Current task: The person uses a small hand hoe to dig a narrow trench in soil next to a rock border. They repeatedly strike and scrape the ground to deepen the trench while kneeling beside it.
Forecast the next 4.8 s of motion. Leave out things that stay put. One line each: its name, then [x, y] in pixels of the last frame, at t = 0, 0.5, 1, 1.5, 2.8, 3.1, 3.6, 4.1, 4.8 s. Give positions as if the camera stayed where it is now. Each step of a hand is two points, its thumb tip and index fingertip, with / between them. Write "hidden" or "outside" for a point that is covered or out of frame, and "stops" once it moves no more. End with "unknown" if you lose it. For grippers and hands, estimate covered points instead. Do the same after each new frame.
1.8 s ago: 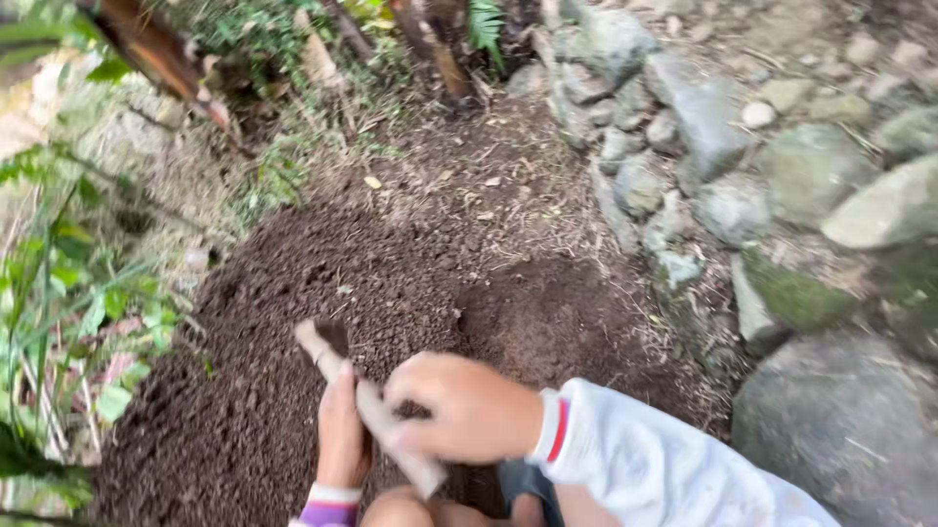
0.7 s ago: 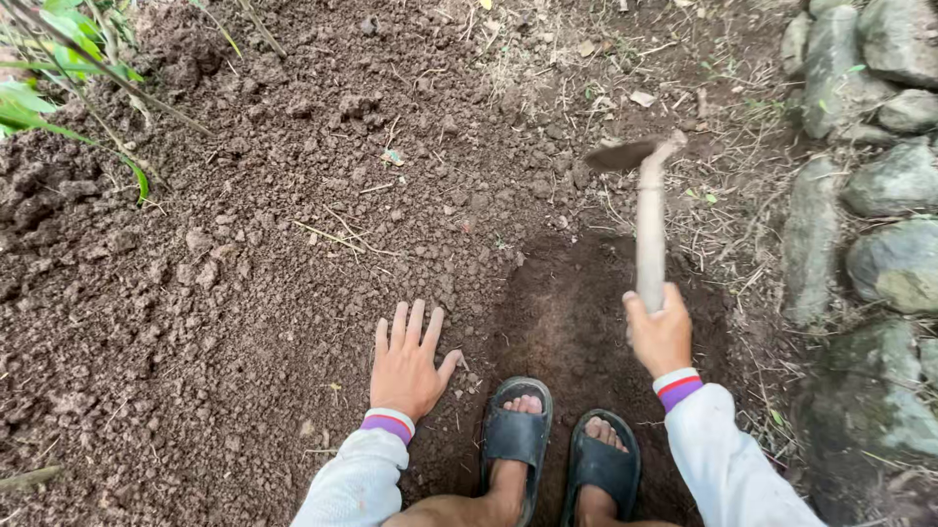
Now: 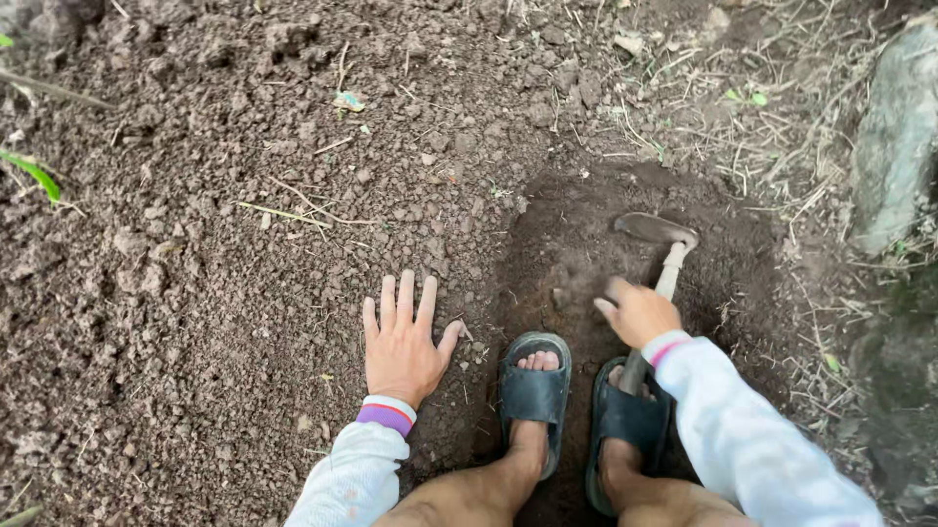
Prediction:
small hand hoe with wooden handle: [664, 288] [664, 288] [664, 288] [647, 307] [817, 208] [750, 244] [750, 243] [752, 200] [745, 191]
small dirt-covered stone: [558, 299] [589, 343] hidden hidden hidden hidden hidden hidden hidden
right hand: [591, 304]/[604, 296] [573, 363]/[574, 341] outside [606, 333]/[636, 330] [767, 249]/[763, 262] [744, 253]/[742, 262] [731, 262]/[735, 278] [729, 223]/[721, 245] [716, 225]/[715, 242]

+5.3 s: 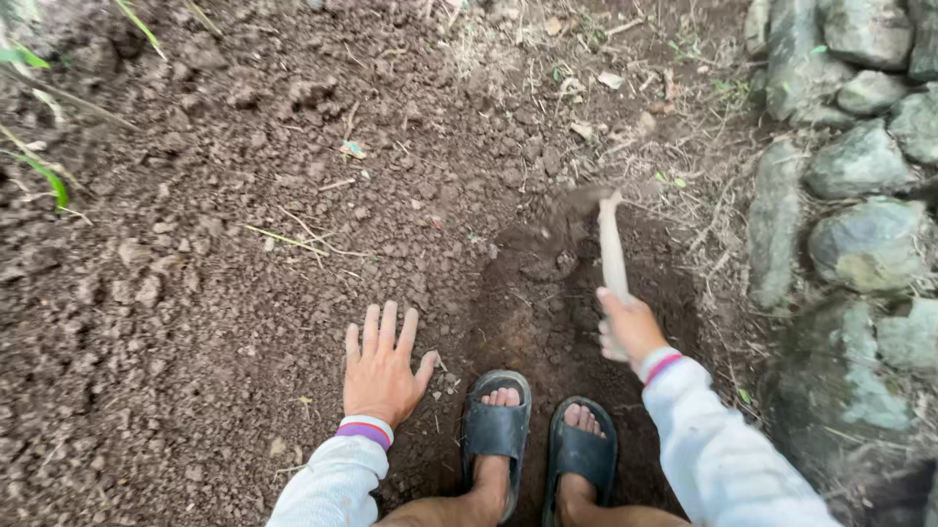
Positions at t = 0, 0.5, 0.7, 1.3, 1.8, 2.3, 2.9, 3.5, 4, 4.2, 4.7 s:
small hand hoe with wooden handle: [614, 266] [592, 252] [637, 207] [599, 257] [626, 272] [624, 305] [597, 341] stops
oblong dirt-covered stone: hidden hidden hidden hidden [573, 245] [573, 245] [573, 245] [544, 387] hidden hidden hidden
right hand: [618, 269]/[618, 286] [589, 274]/[595, 290] [602, 258]/[602, 274] [600, 278]/[600, 293] [620, 287]/[618, 309] [608, 321]/[605, 347] [547, 337]/[563, 332] [525, 394]/[536, 384] [649, 42]/outside [593, 223]/[612, 198] [563, 363]/[572, 364]

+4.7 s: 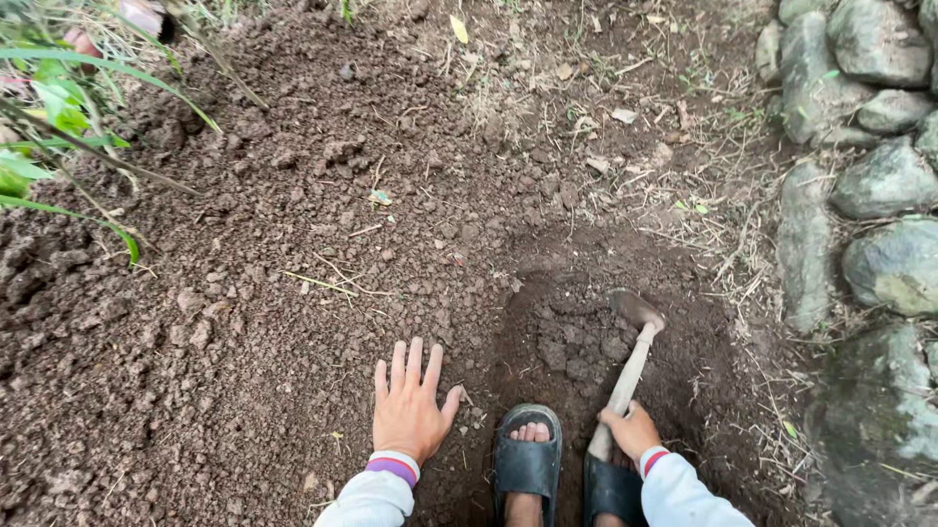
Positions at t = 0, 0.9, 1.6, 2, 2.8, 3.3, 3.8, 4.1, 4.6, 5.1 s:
small hand hoe with wooden handle: [627, 378] [680, 133] [684, 186] [567, 422] [574, 403] [574, 403] [574, 403] [574, 403] [574, 403] [588, 410]
left hand: [459, 390]/[435, 344] [455, 401]/[431, 355] [453, 413]/[429, 368] [451, 401]/[428, 357] [459, 382]/[435, 333] [452, 399]/[429, 352] [458, 383]/[437, 330] [473, 359]/[449, 312] [459, 378]/[438, 326] [451, 390]/[429, 346]
right hand: [595, 399]/[604, 400] [664, 169]/[674, 155] [669, 246]/[679, 259] [610, 452]/[618, 431] [596, 387]/[605, 380] [543, 385]/[549, 365] [563, 392]/[574, 370] [735, 164]/[755, 171] [643, 297]/[651, 297] [591, 426]/[601, 398]

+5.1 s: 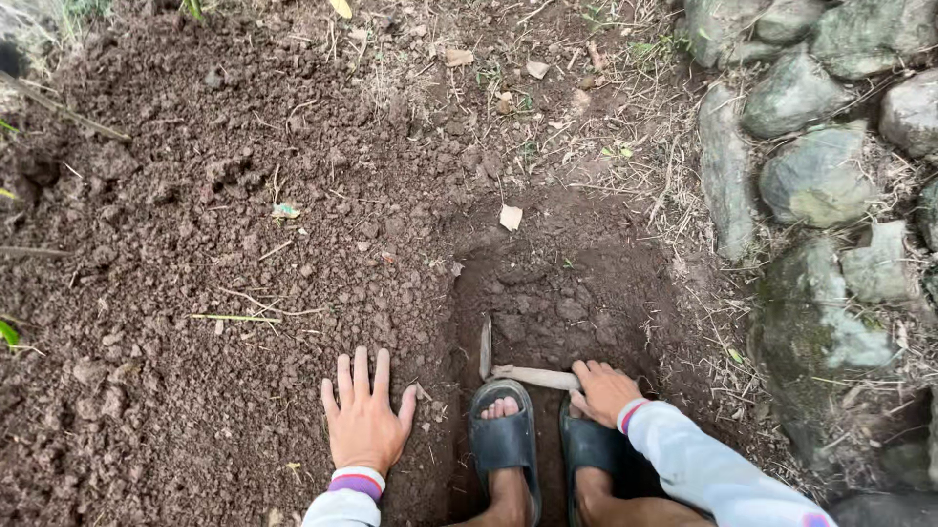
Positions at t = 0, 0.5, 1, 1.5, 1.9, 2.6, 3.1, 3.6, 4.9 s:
small hand hoe with wooden handle: [550, 378] [665, 258] [619, 291] [626, 288] [623, 294] [605, 279] [602, 283] [592, 273] [556, 273]
right hand: [556, 391]/[562, 362] [644, 280]/[635, 290] [626, 281]/[619, 304] [626, 293]/[620, 315] [621, 296]/[617, 317] [623, 279]/[620, 300] [606, 290]/[600, 312] [588, 275]/[584, 299] [555, 292]/[562, 308]

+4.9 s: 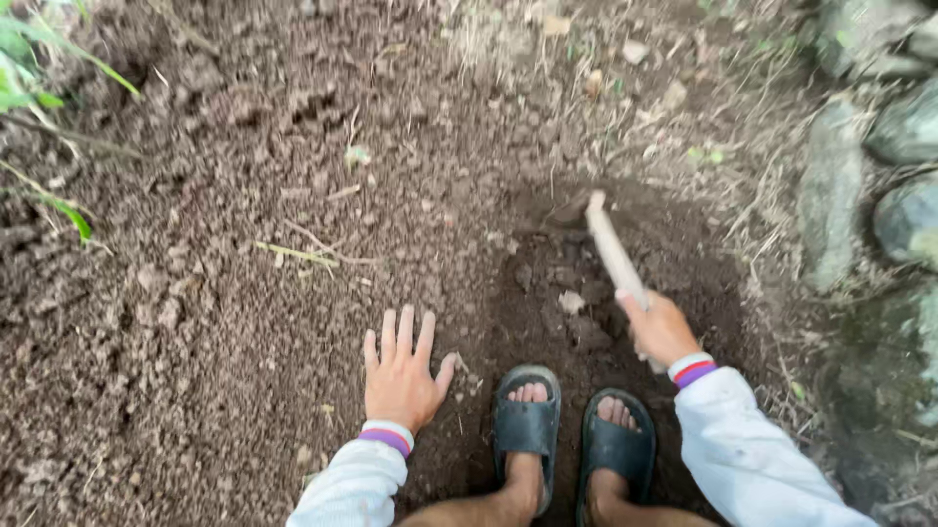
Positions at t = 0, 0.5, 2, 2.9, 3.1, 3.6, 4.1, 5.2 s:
small hand hoe with wooden handle: [620, 266] [618, 279] [671, 261] [687, 291] [649, 319] [564, 334] [555, 331] [621, 373]
right hand: [612, 286]/[614, 304] [615, 292]/[619, 311] [647, 299]/[637, 320] [659, 296]/[656, 323] [633, 311]/[615, 334] [559, 319]/[535, 344] [560, 300]/[540, 315] [612, 360]/[583, 375]

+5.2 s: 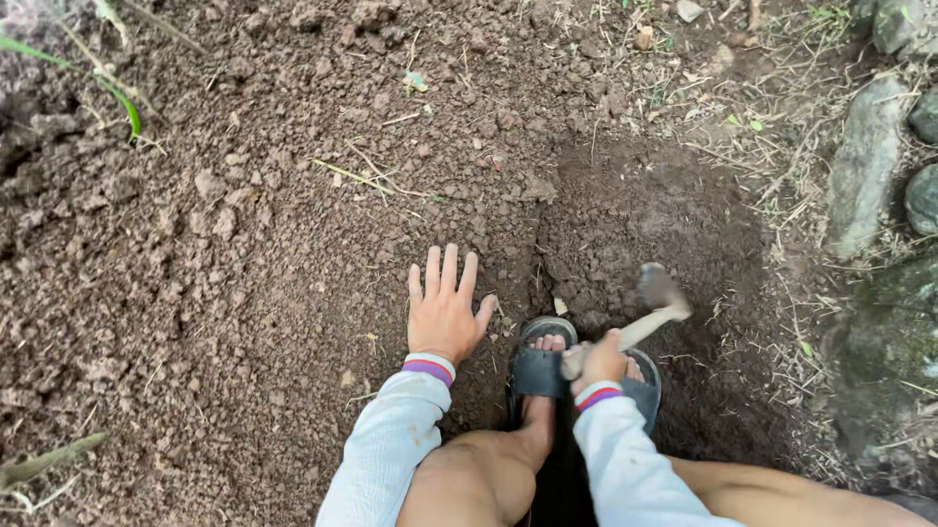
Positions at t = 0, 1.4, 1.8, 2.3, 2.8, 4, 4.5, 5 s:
small hand hoe with wooden handle: [633, 331] [670, 270] [616, 366] [534, 334] [570, 286] [558, 326] [548, 278] [540, 128]
right hand: [626, 318]/[596, 331] [664, 259]/[638, 274] [616, 336]/[586, 346] [550, 304]/[523, 303] [575, 252]/[560, 262] [568, 293]/[533, 293] [559, 248]/[537, 251] [507, 109]/[494, 114]

